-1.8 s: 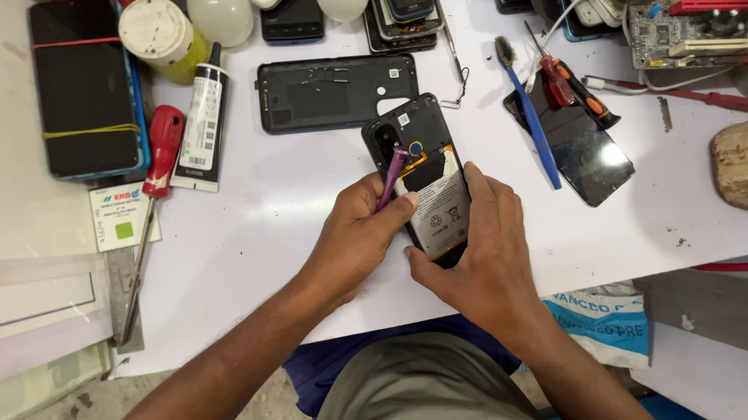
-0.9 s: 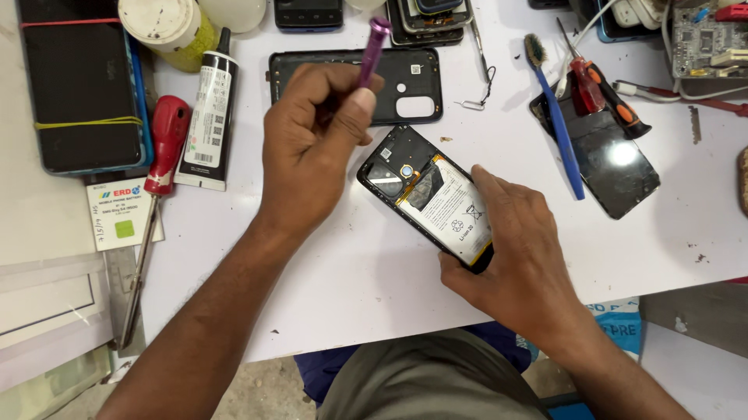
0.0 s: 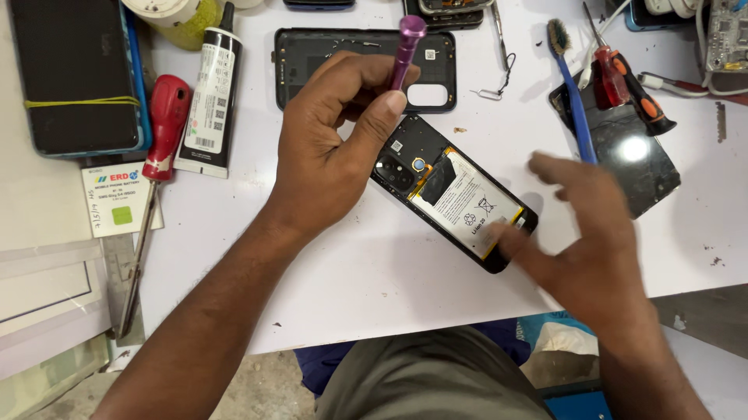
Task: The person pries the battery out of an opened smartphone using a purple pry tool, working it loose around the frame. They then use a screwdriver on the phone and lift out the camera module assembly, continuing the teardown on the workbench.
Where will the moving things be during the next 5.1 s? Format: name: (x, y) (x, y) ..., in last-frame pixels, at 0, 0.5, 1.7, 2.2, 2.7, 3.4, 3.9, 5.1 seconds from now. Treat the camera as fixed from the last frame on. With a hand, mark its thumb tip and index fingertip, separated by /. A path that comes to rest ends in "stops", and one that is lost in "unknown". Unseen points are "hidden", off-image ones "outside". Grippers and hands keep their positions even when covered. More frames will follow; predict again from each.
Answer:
opened black smartphone with exposed battery: (453, 194) (451, 199) (453, 202) (453, 202) (450, 208) stops
purple precision screwdriver: (401, 68) (390, 65) (507, 125) (492, 167) (469, 205) (467, 205) (468, 201) (463, 197)
left hand: (395, 99)/(405, 87) (390, 92)/(402, 72) (382, 151)/(415, 108) (370, 138)/(399, 126) (377, 194)/(408, 153) (381, 199)/(414, 148) (383, 199)/(417, 148) (400, 208)/(428, 164)
right hand: (495, 230)/(535, 161) (480, 246)/(465, 159) (532, 113)/(540, 111) (512, 162)/(531, 151) (466, 194)/(502, 175) (462, 196)/(501, 176) (458, 189)/(496, 175) (474, 210)/(478, 182)

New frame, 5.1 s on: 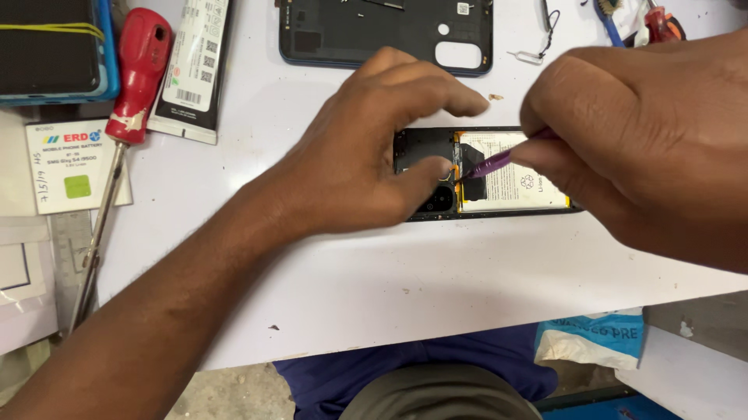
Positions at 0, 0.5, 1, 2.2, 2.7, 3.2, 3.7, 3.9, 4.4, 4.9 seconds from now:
purple precision screwdriver: (514, 153) (518, 144) (525, 141) (529, 156) (528, 147) (525, 151) (525, 153) (525, 148) (529, 146) (533, 146)
left hand: (432, 170)/(471, 109) (498, 182)/(493, 164) (501, 186)/(489, 166) (510, 190)/(486, 171) (503, 187)/(475, 173) (492, 186)/(478, 170) (503, 194)/(481, 174) (493, 187)/(480, 175) (496, 192)/(490, 164) (503, 193)/(486, 166)
right hand: (528, 170)/(536, 131) (498, 162)/(533, 120) (512, 151)/(517, 125) (516, 168)/(551, 128) (517, 186)/(548, 107) (531, 163)/(518, 129) (514, 159)/(531, 126) (535, 158)/(525, 120) (540, 151)/(536, 127) (521, 145)/(539, 119)

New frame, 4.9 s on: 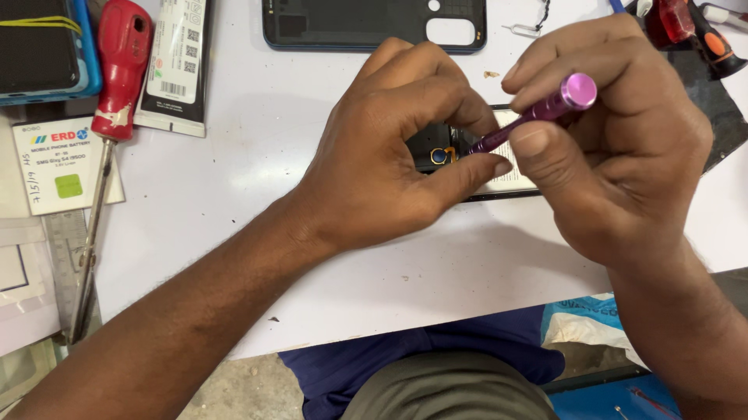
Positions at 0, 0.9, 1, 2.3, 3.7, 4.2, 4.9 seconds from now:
opened black smartphone with exposed battery: (489, 154) (488, 152) (489, 152) (460, 155) stops
purple precision screwdriver: (526, 120) (547, 120) (552, 116) (450, 49) (424, 63) (426, 50) (429, 33)
left hand: (496, 173)/(478, 144) (452, 171)/(479, 137) (458, 168)/(482, 137) (377, 97)/(387, 86) (424, 87)/(423, 71) (421, 96)/(413, 86) (412, 99)/(411, 84)
right hand: (513, 120)/(532, 91) (545, 126)/(551, 107) (561, 122)/(564, 103) (502, 26)/(491, 28) (423, 63)/(459, 84) (373, 75)/(388, 54) (431, 84)/(438, 64)

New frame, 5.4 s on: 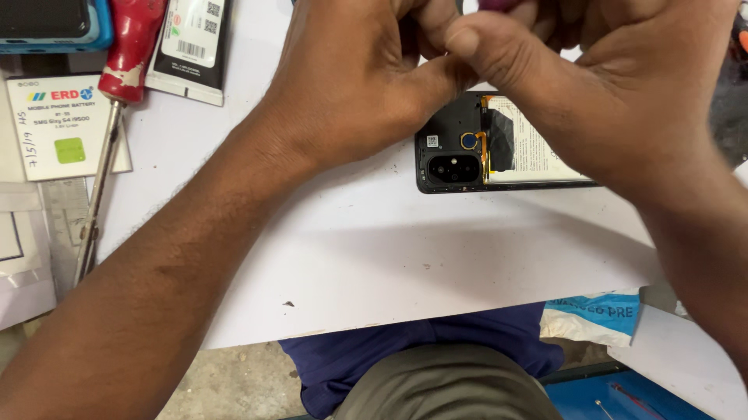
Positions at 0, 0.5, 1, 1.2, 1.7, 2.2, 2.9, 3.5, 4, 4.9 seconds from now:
purple precision screwdriver: (491, 5) (472, 35) (487, 18) (492, 12) (485, 26) (496, 14) (501, 17) (489, 24) (493, 27) (485, 35)
left hand: (465, 61)/(429, 62) (476, 60)/(439, 50) (483, 65)/(443, 61) (476, 62)/(437, 59) (466, 73)/(445, 50) (477, 67)/(447, 63) (476, 68)/(436, 67) (473, 69)/(440, 58) (477, 69)/(452, 52) (476, 71)/(453, 53)
right hand: (479, 57)/(486, 46) (492, 37)/(498, 39) (487, 45)/(496, 42) (502, 48)/(510, 43) (484, 55)/(497, 43) (489, 49)/(501, 42) (482, 51)/(500, 24) (505, 35)/(514, 38) (504, 34)/(519, 30) (531, 16)/(523, 40)

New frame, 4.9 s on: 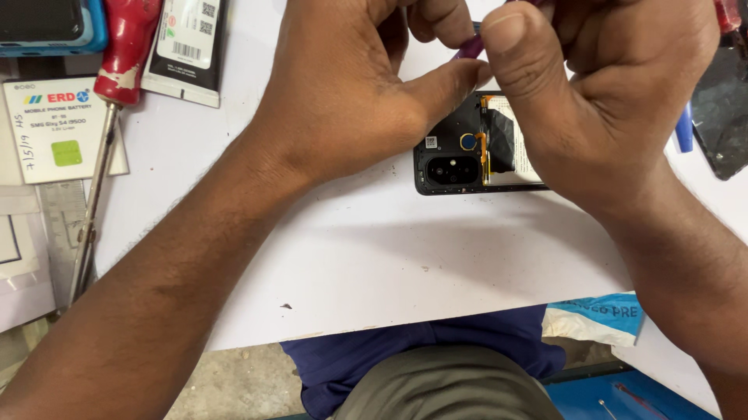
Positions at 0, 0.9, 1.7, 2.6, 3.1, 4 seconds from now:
purple precision screwdriver: (479, 39) (486, 32) (407, 26) hidden hidden (583, 80)
left hand: (471, 75)/(446, 57) (470, 80)/(453, 50) outside/(394, 19) unknown
right hand: (525, 19)/(518, 42) (532, 2)/(521, 49) (448, 103)/(445, 79) unknown

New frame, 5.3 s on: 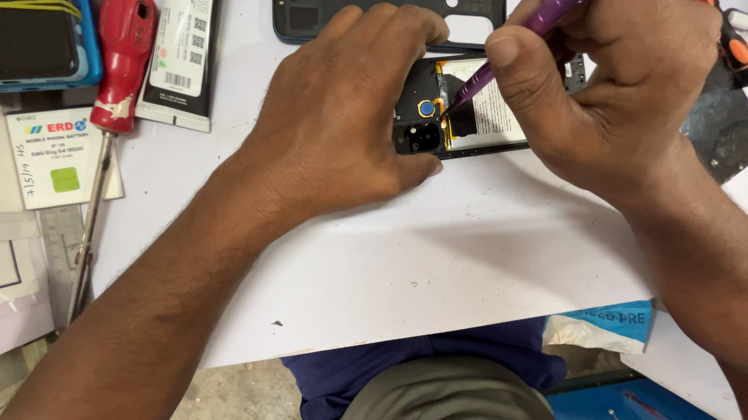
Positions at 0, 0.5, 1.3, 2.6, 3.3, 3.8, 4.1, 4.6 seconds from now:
purple precision screwdriver: (514, 41) (512, 42) (502, 41) (504, 51) (521, 27) (530, 11) (527, 25) (496, 46)
left hand: (428, 164)/(435, 37) (457, 128)/(459, 61) (487, 105)/(438, 98) (453, 106)/(469, 68) (447, 98)/(437, 87) (396, 54)/(403, 36) (403, 87)/(413, 67) (407, 107)/(421, 82)
right hand: (517, 64)/(527, 57) (500, 55)/(505, 56) (496, 77)/(516, 56) (524, 42)/(510, 43) (615, 13)/(563, 31) outside/(593, 58) outside/(566, 44) (531, 12)/(535, 57)

